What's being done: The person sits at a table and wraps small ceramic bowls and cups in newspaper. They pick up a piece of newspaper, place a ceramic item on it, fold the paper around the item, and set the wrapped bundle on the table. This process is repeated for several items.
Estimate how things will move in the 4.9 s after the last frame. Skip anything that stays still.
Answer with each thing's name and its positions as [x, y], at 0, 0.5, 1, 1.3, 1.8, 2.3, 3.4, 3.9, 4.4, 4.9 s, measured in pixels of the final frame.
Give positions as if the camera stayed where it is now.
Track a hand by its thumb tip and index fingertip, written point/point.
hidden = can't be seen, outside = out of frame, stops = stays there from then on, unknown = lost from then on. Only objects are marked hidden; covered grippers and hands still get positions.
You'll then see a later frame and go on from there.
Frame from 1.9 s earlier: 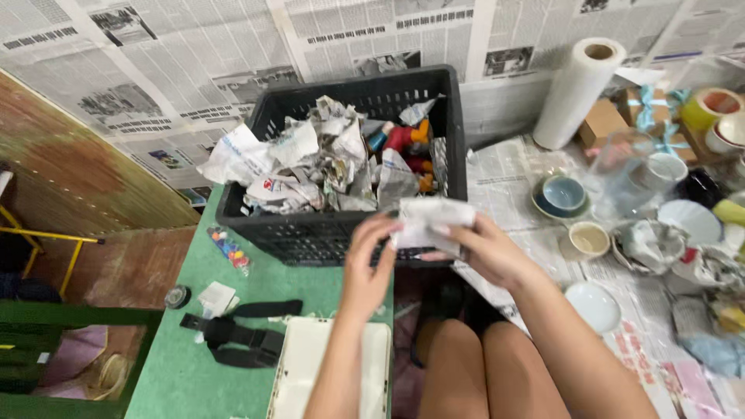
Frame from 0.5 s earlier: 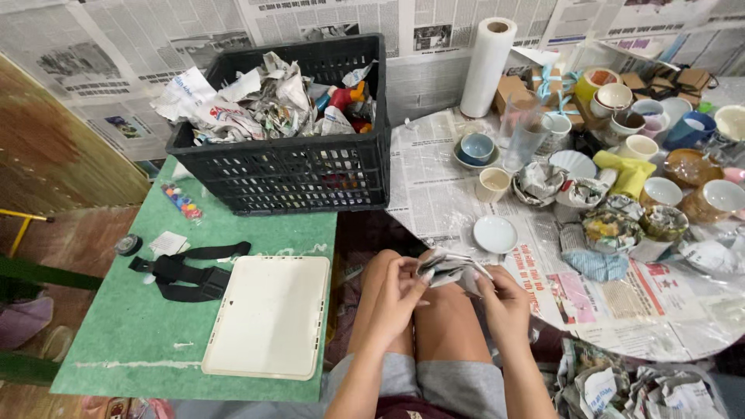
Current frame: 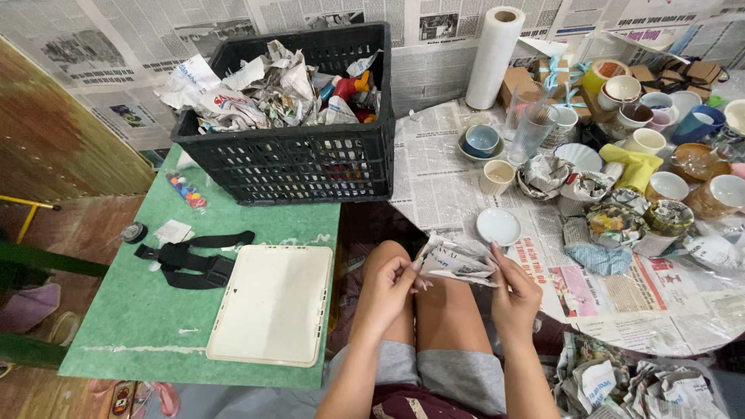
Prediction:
newspaper sheet with blue headline: [458, 261] [474, 263] [453, 270] [453, 255] [451, 264] [437, 277] [418, 280] [406, 279] [411, 283] [412, 275]
small white ceramic dish: [498, 227] [498, 227] [498, 227] [498, 227] [498, 227] [498, 227] [498, 227] [499, 227] [501, 222] [443, 251]
left hand: [416, 267]/[419, 276] [428, 284]/[410, 254] [427, 268]/[418, 266] [412, 256]/[416, 255] [380, 254]/[377, 250] [424, 271]/[428, 268] [412, 285]/[408, 273] [447, 304]/[435, 261] [455, 296]/[440, 253] [463, 295]/[449, 260]
right hand: [495, 269]/[496, 250] [523, 264]/[514, 262] [488, 277]/[506, 246] [492, 277]/[477, 274] [484, 278]/[493, 289] [459, 294]/[482, 303] [452, 235]/[459, 239] [491, 231]/[477, 240] [498, 224]/[485, 228] [456, 266]/[447, 265]

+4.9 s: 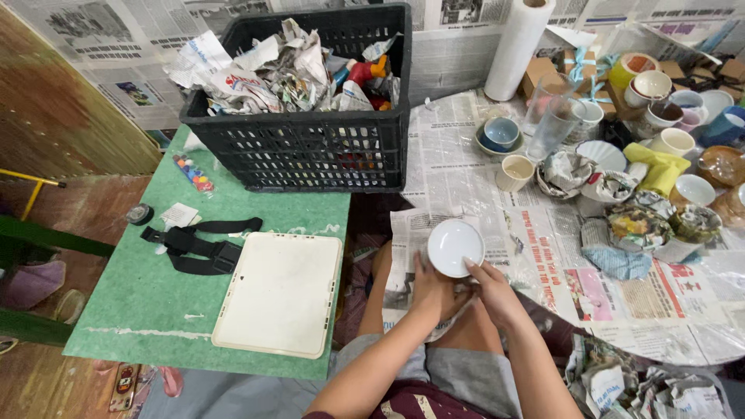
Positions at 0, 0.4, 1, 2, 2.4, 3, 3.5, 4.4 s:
newspaper sheet with blue headline: [421, 270] [427, 275] [426, 283] [426, 288] [424, 263] [419, 261] [425, 254] [422, 255]
small white ceramic dish: [455, 248] [445, 263] [430, 280] [426, 273] hidden hidden hidden hidden
left hand: [473, 293]/[460, 256] [422, 287]/[389, 245] [391, 267]/[386, 264] [408, 270]/[397, 250] [403, 277]/[400, 257] [395, 307]/[388, 275] [429, 298]/[422, 269] [384, 248]/[373, 235]
right hand: [468, 264]/[458, 262] [464, 268]/[463, 280] [446, 271]/[454, 269] [459, 324]/[457, 310] [443, 270]/[450, 265] [441, 272]/[439, 259] [440, 277]/[437, 263] [425, 295]/[425, 269]

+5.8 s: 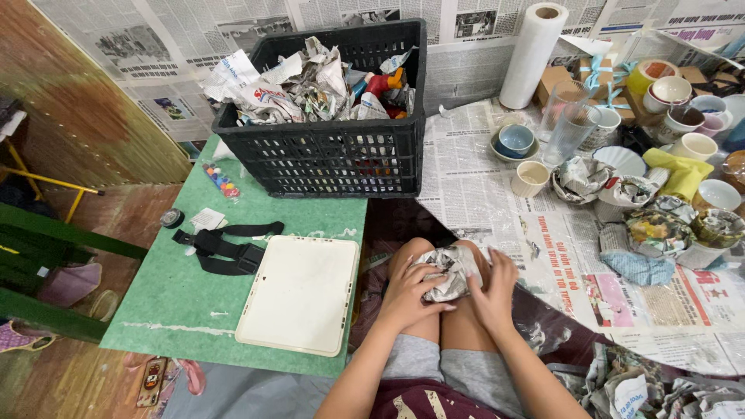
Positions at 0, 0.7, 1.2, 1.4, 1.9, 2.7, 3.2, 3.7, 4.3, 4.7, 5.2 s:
newspaper sheet with blue headline: [445, 274] [443, 273] [445, 273] [447, 272] [442, 272] [437, 273] [429, 273] [431, 274] [435, 275] [433, 276] [443, 264]
left hand: [446, 306]/[446, 279] [443, 300]/[437, 259] [441, 299]/[449, 269] [441, 297]/[449, 266] [443, 298]/[451, 268] [444, 298]/[442, 273] [395, 275]/[392, 255] [406, 264]/[404, 250] [418, 268]/[417, 260] [422, 290]/[427, 271] [441, 257]/[432, 254]
right hand: [471, 274]/[489, 251] [459, 282]/[456, 266] [472, 283]/[472, 269] [475, 290]/[475, 263] [463, 278]/[462, 273] [448, 300]/[449, 271] [445, 298]/[445, 278] [451, 297]/[436, 282] [450, 301]/[437, 286] [447, 300]/[438, 285] [456, 264]/[449, 252]

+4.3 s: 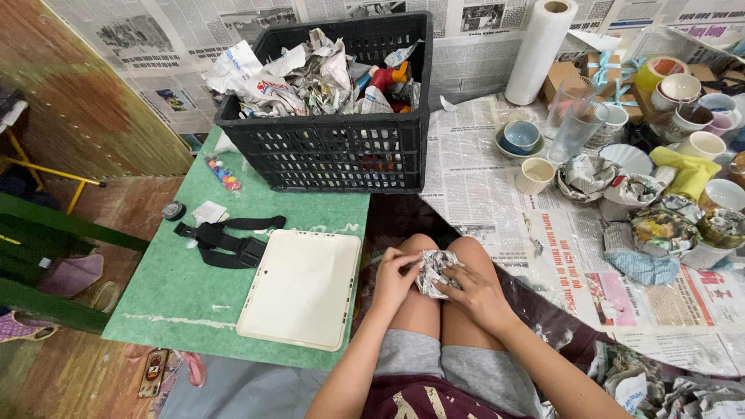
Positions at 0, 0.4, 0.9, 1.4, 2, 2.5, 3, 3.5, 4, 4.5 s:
newspaper sheet with blue headline: [438, 272] [436, 274] [445, 261] [457, 250] [478, 260] [496, 261] [500, 255] [522, 258] [604, 195] [597, 180]
left hand: [420, 265]/[419, 256] [424, 287]/[429, 268] [444, 254]/[435, 251] [435, 243]/[439, 240] [452, 243]/[459, 250] [465, 255]/[475, 247] [462, 249]/[479, 246] [491, 254]/[493, 249] [531, 255]/[538, 261] [552, 233]/[550, 225]
right hand: [452, 298]/[439, 283] [449, 297]/[440, 282] [459, 262]/[452, 249] [486, 246]/[469, 242] [505, 258]/[489, 251] [533, 259]/[501, 255] [538, 260]/[522, 245] [544, 273]/[538, 270] [626, 214]/[623, 209] [614, 187]/[611, 194]

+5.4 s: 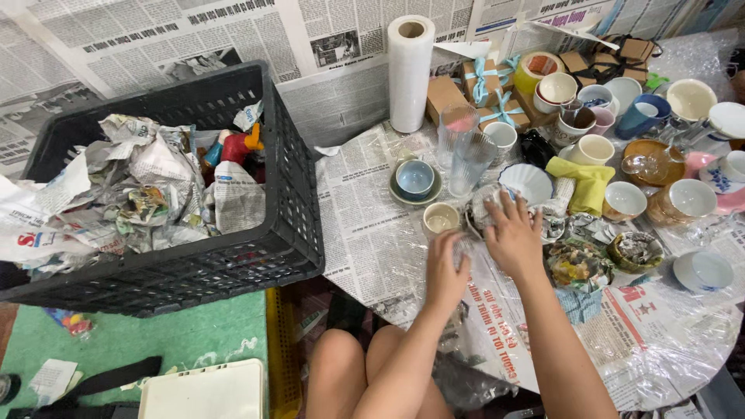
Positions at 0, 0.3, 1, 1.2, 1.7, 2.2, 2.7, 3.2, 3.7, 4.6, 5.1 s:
blue ceramic cup: [414, 179] [414, 179] [414, 171] [417, 170] [385, 223] [401, 258] [389, 255] [368, 263] stops
small folded newspaper scrap: [239, 198] [239, 198] [239, 198] [239, 198] [239, 198] [243, 197] [120, 101] [152, 216] hidden hidden hidden
crumpled newspaper with yellow-green picture: [144, 206] [144, 206] [144, 206] [144, 206] [144, 206] [144, 206] [144, 206] [144, 206] [164, 174] [264, 147] [227, 169]
left hand: [468, 254]/[459, 233] [454, 266]/[447, 247] [327, 260]/[334, 244] [273, 227]/[281, 211] [246, 173]/[232, 167] [265, 186]/[261, 182] [221, 152]/[226, 124] [253, 221]/[248, 197] [169, 216]/[160, 206] [206, 205]/[143, 173] [199, 216]/[154, 195]
right hand: [488, 226]/[487, 200] [476, 220]/[481, 194] [418, 186]/[414, 184] [420, 187]/[416, 184] [398, 245]/[397, 242] [420, 277]/[410, 271] [396, 279]/[391, 251] [361, 271]/[358, 253] [290, 266]/[287, 240] [301, 147]/[302, 133] [232, 197]/[236, 174]

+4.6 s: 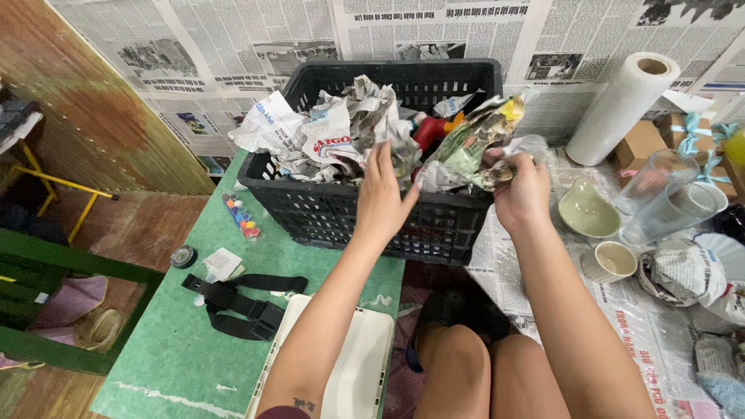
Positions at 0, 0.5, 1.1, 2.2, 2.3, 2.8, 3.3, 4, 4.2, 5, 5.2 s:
crumpled newspaper with yellow-green picture: [475, 145] [433, 155] hidden [484, 127] stops
crumpled newspaper with red lettering: [331, 142] [331, 142] [406, 138] hidden hidden hidden hidden hidden hidden hidden hidden
crumpled newspaper with light-blue patch: hidden hidden [330, 127] [377, 140] [383, 145] [388, 146] [452, 131] [412, 154] [405, 153] [420, 154] [424, 155]
left hand: [421, 180]/[385, 137] [379, 187]/[347, 157] [414, 133]/[412, 135] [398, 176]/[395, 159] [375, 163]/[370, 143] [417, 162]/[400, 152] [437, 192]/[435, 179] [391, 172]/[381, 151] [386, 171]/[372, 147] [393, 168]/[376, 155] [400, 165]/[390, 152]
right hand: [511, 156]/[514, 143] [430, 180]/[436, 161] [446, 163]/[453, 142] [428, 179]/[442, 186] [430, 177]/[439, 182] [431, 183]/[440, 173] [449, 143]/[450, 140] [457, 168]/[434, 156] [433, 184]/[442, 179] [431, 177]/[451, 193] [432, 176]/[452, 196]

